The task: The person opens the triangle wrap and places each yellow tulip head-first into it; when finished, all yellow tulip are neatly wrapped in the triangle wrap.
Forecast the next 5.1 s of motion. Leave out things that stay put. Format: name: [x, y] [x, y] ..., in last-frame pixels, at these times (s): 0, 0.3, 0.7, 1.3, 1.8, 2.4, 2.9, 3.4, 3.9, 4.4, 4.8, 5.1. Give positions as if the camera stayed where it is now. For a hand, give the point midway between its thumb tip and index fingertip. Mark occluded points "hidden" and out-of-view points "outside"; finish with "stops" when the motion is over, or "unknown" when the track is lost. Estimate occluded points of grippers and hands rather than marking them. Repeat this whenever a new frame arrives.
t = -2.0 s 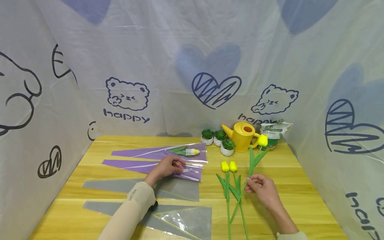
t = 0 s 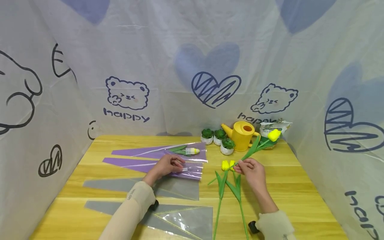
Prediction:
yellow tulip: [244, 157] [245, 154] [243, 152] [235, 152] [225, 155] [217, 157] [214, 158] [209, 159] [208, 166] [206, 173] stops
right hand: [235, 159] [233, 157] [229, 155] [222, 155] [212, 157] [205, 159] [202, 160] [199, 161] [201, 165] [208, 163] [224, 155] [231, 157]

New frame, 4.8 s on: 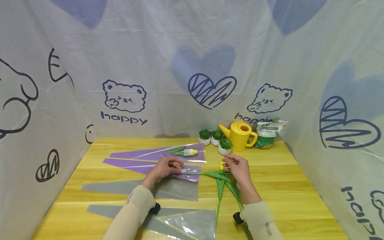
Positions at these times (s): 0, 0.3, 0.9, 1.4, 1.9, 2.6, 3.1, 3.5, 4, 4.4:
yellow tulip: [204, 174] [204, 174] [205, 174] [205, 175] [204, 175] [203, 171] [198, 172] [194, 170] [189, 170] [187, 170]
right hand: [221, 155] [229, 157] [227, 170] [227, 173] [227, 173] [226, 168] [222, 168] [217, 167] [211, 167] [207, 167]

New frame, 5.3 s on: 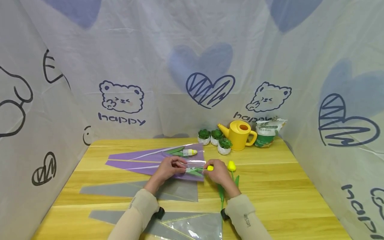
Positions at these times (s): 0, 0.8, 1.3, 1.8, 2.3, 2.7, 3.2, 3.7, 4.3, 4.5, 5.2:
yellow tulip: [182, 171] [182, 171] [181, 170] [180, 168] [178, 167] [177, 167] [172, 167] [169, 167] [166, 166] stops
right hand: [202, 168] [201, 167] [201, 165] [203, 163] [208, 161] [208, 161] [199, 161] [196, 161] [194, 159] [195, 158] [201, 158]

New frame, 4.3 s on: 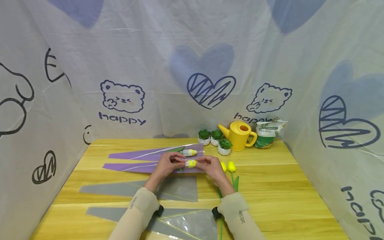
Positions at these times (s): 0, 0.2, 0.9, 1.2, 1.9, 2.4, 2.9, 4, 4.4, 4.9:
left hand: [185, 159] [184, 159] [182, 162] [182, 162] [171, 169] [162, 183] [165, 183] [182, 183] stops
right hand: [194, 159] [195, 158] [201, 158] [200, 161] [213, 159] [234, 170] [237, 194] [232, 198] stops

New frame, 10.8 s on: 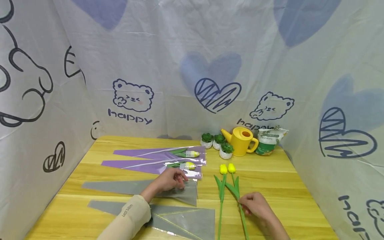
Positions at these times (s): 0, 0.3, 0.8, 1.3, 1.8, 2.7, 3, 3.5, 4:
yellow tulip: [239, 203] [238, 198] [236, 194] [234, 193] [232, 193] [232, 194] [231, 191] [231, 184] [231, 184]
right hand: [235, 198] [233, 195] [231, 191] [230, 189] [228, 188] [228, 190] [227, 187] [227, 180] [227, 180]

